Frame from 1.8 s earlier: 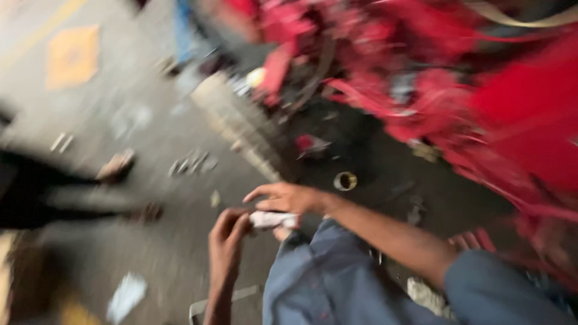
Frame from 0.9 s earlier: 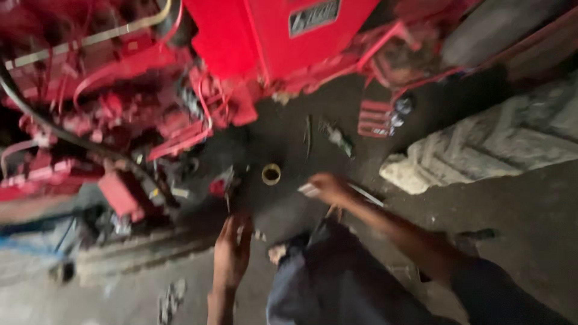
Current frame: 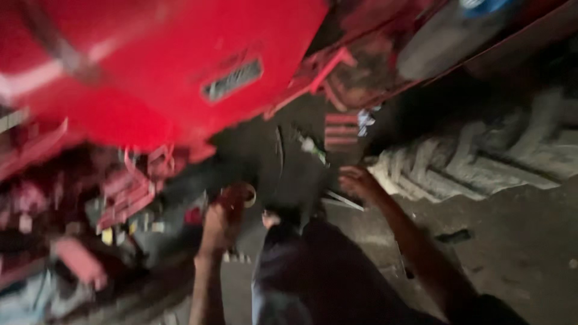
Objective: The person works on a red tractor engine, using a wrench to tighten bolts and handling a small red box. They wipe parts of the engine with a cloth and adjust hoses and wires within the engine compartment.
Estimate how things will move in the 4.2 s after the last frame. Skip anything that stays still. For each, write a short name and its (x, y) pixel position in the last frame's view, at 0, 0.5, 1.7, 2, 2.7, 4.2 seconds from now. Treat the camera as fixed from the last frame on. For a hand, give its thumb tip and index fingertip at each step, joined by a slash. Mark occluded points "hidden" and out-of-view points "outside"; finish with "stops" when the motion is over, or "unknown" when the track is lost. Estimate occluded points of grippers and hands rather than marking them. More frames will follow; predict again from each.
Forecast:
dark cylindrical engine part: hidden hidden hidden hidden (387, 36) (295, 84)
clear plastic bag: hidden hidden (385, 63) (374, 65) (381, 60) (394, 47)
left hand: (240, 198)/(244, 189) (317, 112)/(324, 101) (381, 44)/(373, 45) (365, 45)/(359, 32) (368, 36)/(367, 21) (299, 74)/(301, 69)
right hand: (344, 173)/(339, 169) (370, 79)/(367, 75) (395, 21)/(395, 10) (392, 19)/(390, 14) (399, 24)/(400, 15) (328, 127)/(313, 97)

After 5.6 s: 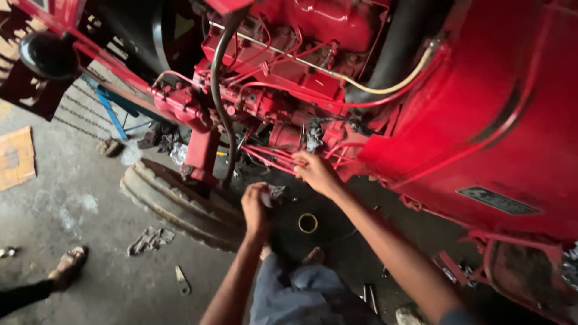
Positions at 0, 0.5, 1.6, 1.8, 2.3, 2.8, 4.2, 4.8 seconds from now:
grey wiping cloth: (313, 136) (313, 137) (142, 170) stops
dark cylindrical engine part: (266, 199) (266, 196) hidden hidden (266, 170) (267, 153) (270, 175) (279, 195)
left hand: (257, 186)/(264, 185) (260, 179)/(263, 169) (172, 186)/(170, 175) (212, 173)/(214, 166) (265, 146)/(269, 145) (264, 134)/(267, 135) (262, 159)/(271, 161) (273, 215)/(276, 207)
right hand: (294, 169)/(292, 159) (306, 140)/(306, 139) (312, 164)/(312, 159) (316, 153)/(319, 153) (320, 143)/(316, 141) (316, 141)/(330, 131) (271, 185)/(269, 182) (276, 203)/(275, 200)

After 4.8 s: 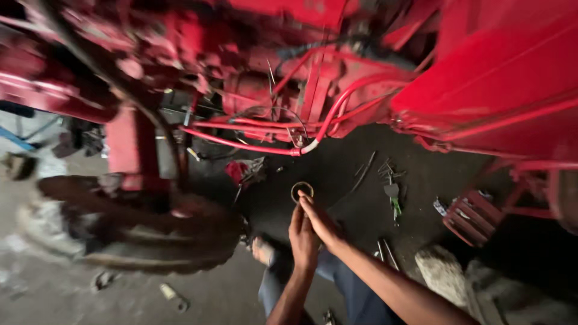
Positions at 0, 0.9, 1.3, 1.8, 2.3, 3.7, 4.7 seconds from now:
dark cylindrical engine part: (305, 184) (306, 189) (313, 193) (308, 196) (305, 192) hidden (317, 175)
left hand: (307, 215)/(305, 200) (310, 185)/(300, 179) (316, 190)/(311, 186) (309, 195)/(308, 193) (306, 187)/(305, 185) (315, 177)/(310, 165) (322, 176)/(320, 166)
right hand: (307, 198)/(299, 190) (353, 142)/(351, 140) (357, 133)/(355, 115) (369, 133)/(369, 127) (362, 121)/(359, 112) (364, 155)/(363, 153) (406, 156)/(415, 146)

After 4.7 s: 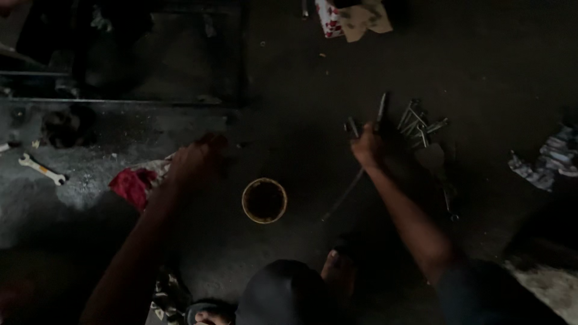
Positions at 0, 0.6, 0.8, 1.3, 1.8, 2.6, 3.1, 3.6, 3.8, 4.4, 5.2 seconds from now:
dark cylindrical engine part: (217, 161) (206, 166) (185, 171) (182, 162) (183, 161) (182, 169) (215, 170) outside outside hidden outside
thin metal pin: hidden (252, 69) (253, 58) (258, 45) (269, 96) (320, 144) (320, 144) (320, 144) hidden hidden hidden
left hand: (225, 163)/(222, 145) (212, 171)/(207, 158) (200, 180)/(201, 165) (196, 171)/(195, 160) (195, 175)/(191, 160) (193, 178)/(195, 161) (215, 185)/(213, 160) outside unknown
right hand: (356, 139)/(366, 125) (285, 58)/(282, 50) (287, 45)/(284, 41) (292, 47)/(293, 39) (303, 61)/(302, 69) (289, 95)/(292, 93) (231, 164)/(220, 153) (231, 288)/(212, 298) outside unknown

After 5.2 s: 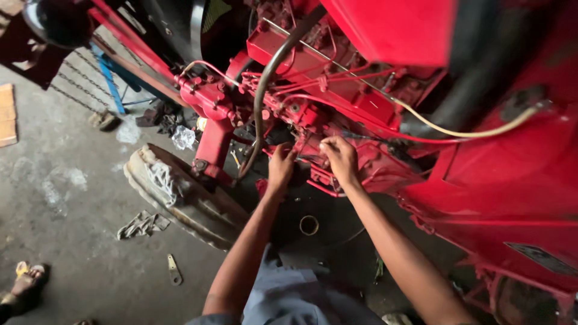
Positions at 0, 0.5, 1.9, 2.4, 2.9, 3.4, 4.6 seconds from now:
dark cylindrical engine part: (296, 172) (301, 161) (317, 158) hidden hidden hidden (285, 159)
left hand: (293, 151)/(289, 145) (300, 144)/(298, 144) (318, 137)/(330, 126) (362, 126)/(364, 119) (360, 129)/(363, 121) (358, 141)/(356, 124) (290, 140)/(292, 129)
right hand: (321, 145)/(321, 144) (309, 135)/(309, 132) (367, 128)/(371, 126) (379, 106)/(388, 96) (383, 107)/(390, 100) (389, 128)/(393, 122) (308, 141)/(306, 139)

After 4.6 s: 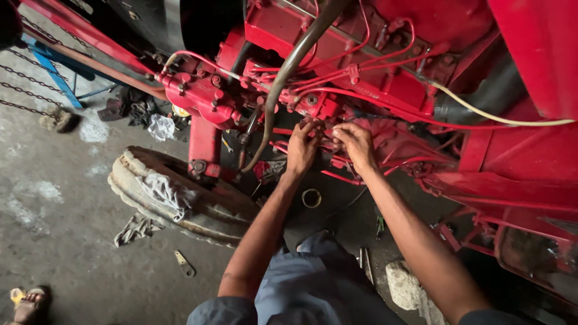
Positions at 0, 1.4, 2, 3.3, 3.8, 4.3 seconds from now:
dark cylindrical engine part: (317, 157) (316, 158) (319, 157) outside (532, 176) (393, 210)
silver open-ended wrench: hidden hidden hidden outside outside (435, 186)
left hand: (320, 136)/(320, 123) (316, 134)/(317, 126) (318, 135)/(320, 127) outside (510, 137)/(549, 110) (395, 166)/(398, 174)
right hand: (337, 132)/(334, 130) (332, 128)/(332, 128) (329, 127)/(329, 127) outside outside (426, 181)/(414, 178)

